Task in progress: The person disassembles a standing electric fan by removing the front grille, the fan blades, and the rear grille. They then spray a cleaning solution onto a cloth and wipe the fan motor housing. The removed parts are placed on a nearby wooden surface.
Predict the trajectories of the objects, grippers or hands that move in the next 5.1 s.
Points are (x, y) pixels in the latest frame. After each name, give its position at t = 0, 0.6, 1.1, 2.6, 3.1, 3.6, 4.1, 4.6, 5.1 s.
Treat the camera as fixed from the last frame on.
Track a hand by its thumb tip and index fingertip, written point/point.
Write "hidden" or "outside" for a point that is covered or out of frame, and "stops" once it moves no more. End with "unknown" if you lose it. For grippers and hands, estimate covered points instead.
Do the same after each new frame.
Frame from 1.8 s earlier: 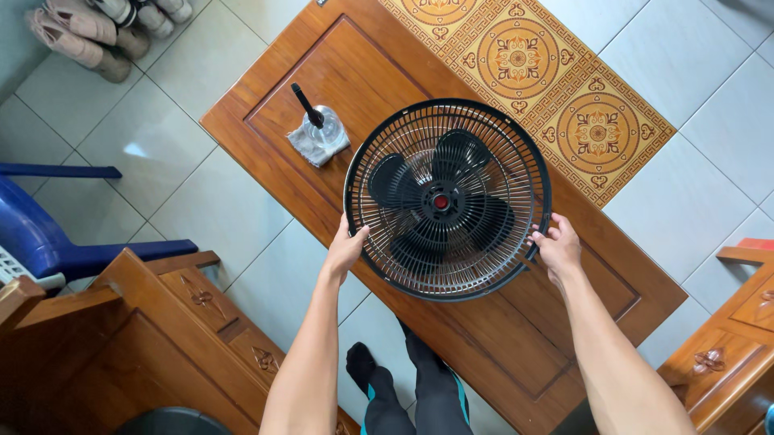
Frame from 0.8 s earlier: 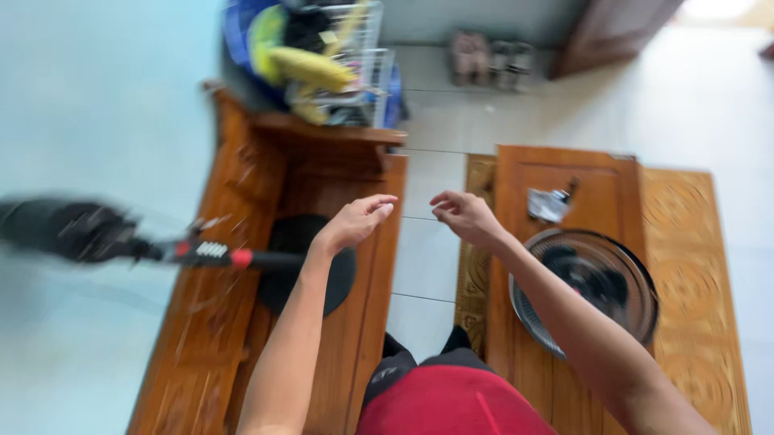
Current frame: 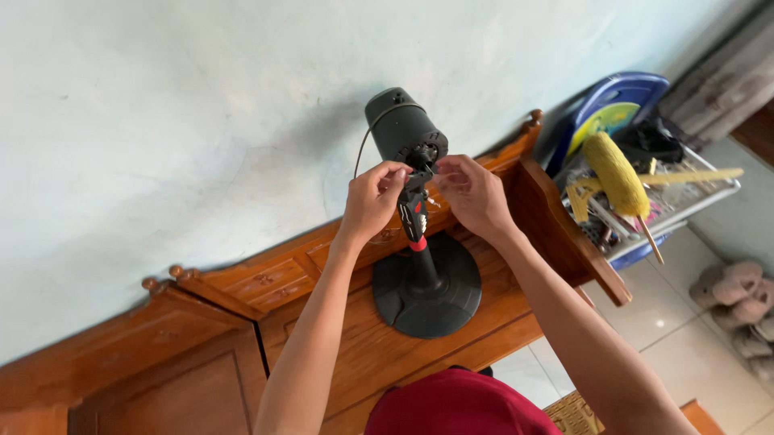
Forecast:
clear spray bottle with black trigger: outside outside outside outside (666, 424) (654, 386) (660, 312) (524, 256) (461, 287)
grey cleaning cloth: outside outside outside outside outside (691, 426) (745, 314) (582, 263) (515, 284)
left hand: (402, 172)/(408, 171) (429, 228)/(420, 239) (544, 282)/(547, 286) outside outside/(718, 425) (690, 398)/(708, 380) (700, 323)/(738, 292) (566, 257)/(587, 219) (478, 286)/(502, 249)
right hand: (438, 180)/(441, 166) (453, 177)/(454, 173) (621, 295)/(612, 310) outside outside outside (719, 310)/(722, 297) (615, 250)/(615, 245) (522, 241)/(518, 241)

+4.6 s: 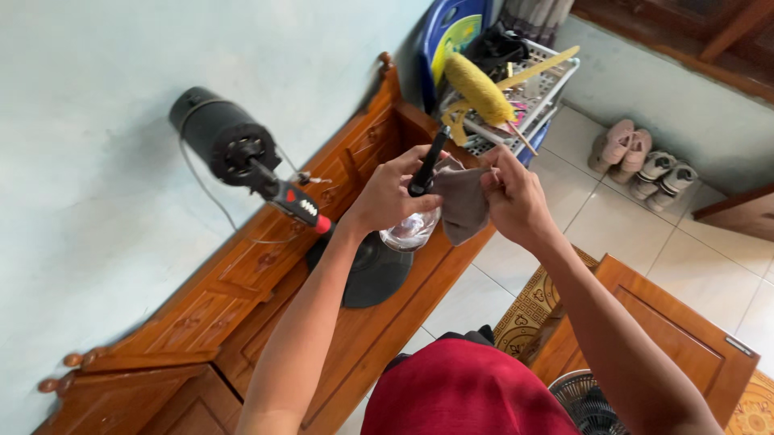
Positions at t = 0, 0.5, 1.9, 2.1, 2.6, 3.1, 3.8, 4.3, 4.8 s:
clear spray bottle with black trigger: (412, 211) (341, 280) (370, 229) (377, 220) (383, 217) (429, 229) (482, 215) (486, 214) (472, 205)
grey cleaning cloth: (462, 201) (393, 255) (442, 104) (457, 103) (466, 104) (496, 107) (565, 111) (573, 106) (551, 119)
left hand: (444, 202)/(449, 156) (355, 273)/(372, 221) (392, 215)/(381, 171) (399, 205)/(388, 176) (402, 211)/(401, 165) (457, 228)/(471, 185) (509, 192)/(536, 157) (513, 189)/(532, 162) (509, 180)/(522, 146)
right hand: (490, 176)/(488, 171) (391, 204)/(387, 205) (466, 64)/(442, 63) (475, 69)/(456, 64) (489, 70)/(468, 63) (515, 83)/(516, 67) (582, 90)/(555, 84) (580, 89)/(559, 81) (546, 106)/(539, 89)

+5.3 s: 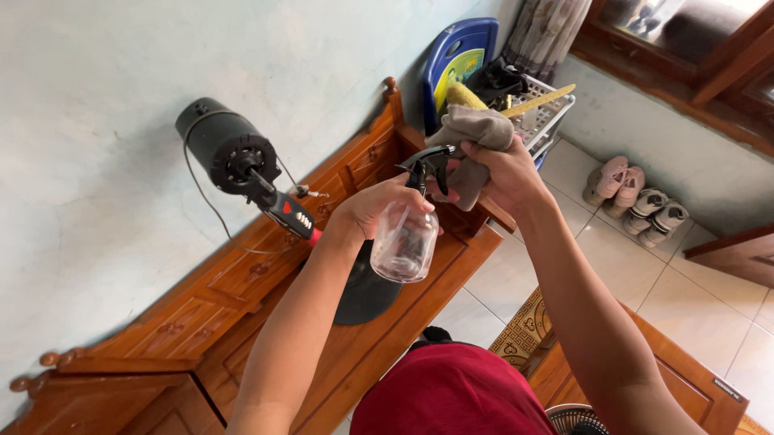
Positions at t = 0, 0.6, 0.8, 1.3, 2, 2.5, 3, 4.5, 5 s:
clear spray bottle with black trigger: (406, 228) (299, 289) (271, 328) (204, 373) (179, 378) (199, 369) stops
grey cleaning cloth: (472, 147) (315, 188) (265, 234) (230, 350) (243, 333) (284, 303) (265, 289) (291, 112) (277, 122)
left hand: (423, 207)/(444, 177) (317, 272)/(328, 240) (285, 305)/(276, 273) (212, 380)/(168, 363) (189, 366)/(147, 372) (195, 368)/(163, 367) (252, 261)/(252, 255) (230, 132)/(206, 96) (227, 119)/(214, 99)
right hand: (468, 142)/(463, 127) (301, 174)/(302, 184) (255, 229)/(250, 229) (210, 337)/(212, 335) (233, 327)/(233, 323) (265, 286)/(274, 297) (242, 251)/(242, 268) (303, 92)/(287, 85) (278, 130)/(274, 121)

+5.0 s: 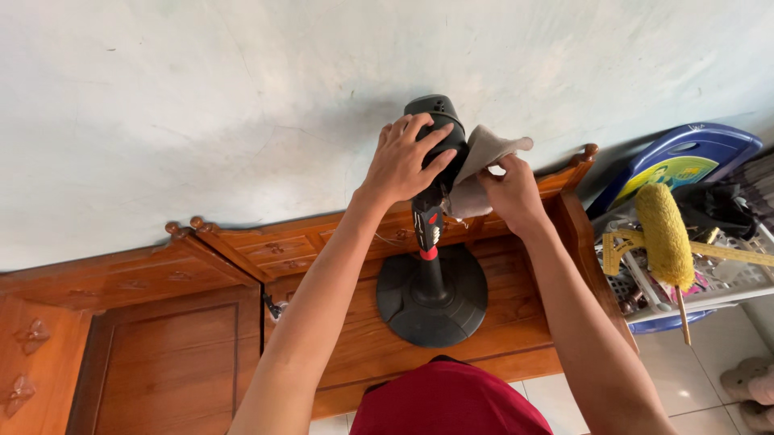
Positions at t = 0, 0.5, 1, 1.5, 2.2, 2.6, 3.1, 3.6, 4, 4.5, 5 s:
grey cleaning cloth: (483, 169) (473, 154) (481, 173) (476, 177) (486, 168) (476, 165) (475, 172) (475, 166) (472, 148) (473, 148) (467, 168)
left hand: (452, 156)/(447, 130) (440, 137)/(450, 127) (443, 145)/(407, 131) (440, 175)/(414, 127) (436, 174)/(418, 129) (433, 181)/(419, 131) (429, 159)/(417, 119) (445, 151)/(446, 132) stops
right hand: (481, 178)/(480, 166) (464, 169)/(469, 158) (477, 175)/(471, 171) (476, 180)/(470, 176) (478, 188)/(479, 162) (472, 170)/(468, 172) (469, 174)/(473, 181) (467, 163)/(473, 166) (467, 154)/(468, 152) (470, 160)/(463, 153) (479, 170)/(469, 163)

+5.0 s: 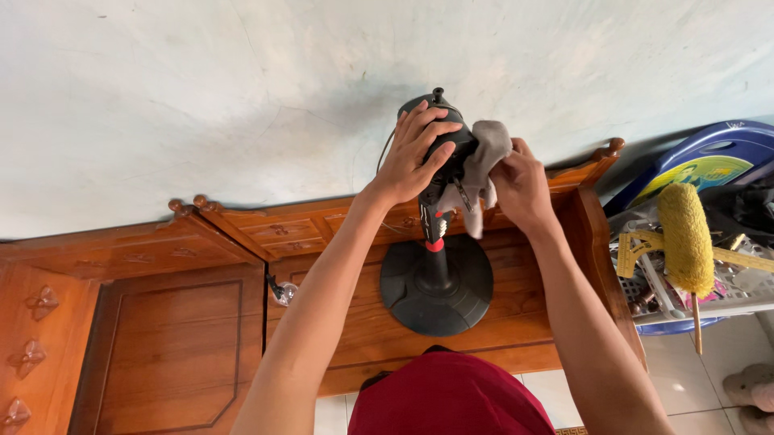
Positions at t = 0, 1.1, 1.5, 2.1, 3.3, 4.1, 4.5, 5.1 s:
grey cleaning cloth: (480, 169) (478, 147) (479, 159) (477, 147) (484, 155) (483, 158) (484, 165) (491, 154)
right hand: (493, 172)/(483, 164) (472, 143)/(472, 138) (471, 157)/(477, 143) (468, 147)/(469, 131) (484, 147)/(480, 133) (475, 159)/(486, 138) (474, 167)/(482, 141) (487, 149)/(484, 130)

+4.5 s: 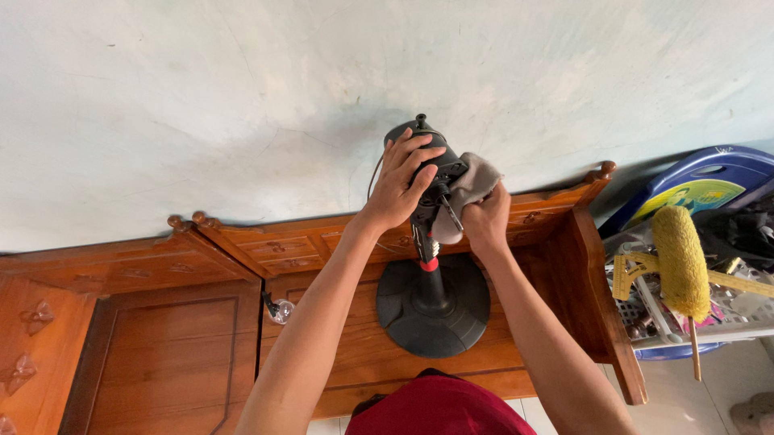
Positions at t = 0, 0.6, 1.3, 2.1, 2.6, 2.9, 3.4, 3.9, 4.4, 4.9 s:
right hand: (459, 189)/(466, 164) (471, 172)/(467, 154) (467, 180)/(467, 167) (460, 187)/(464, 168) (461, 183)/(460, 163) (467, 189)/(466, 158) (457, 175)/(473, 155) (466, 160)/(460, 144) (470, 171)/(468, 150) (471, 182)/(472, 165)

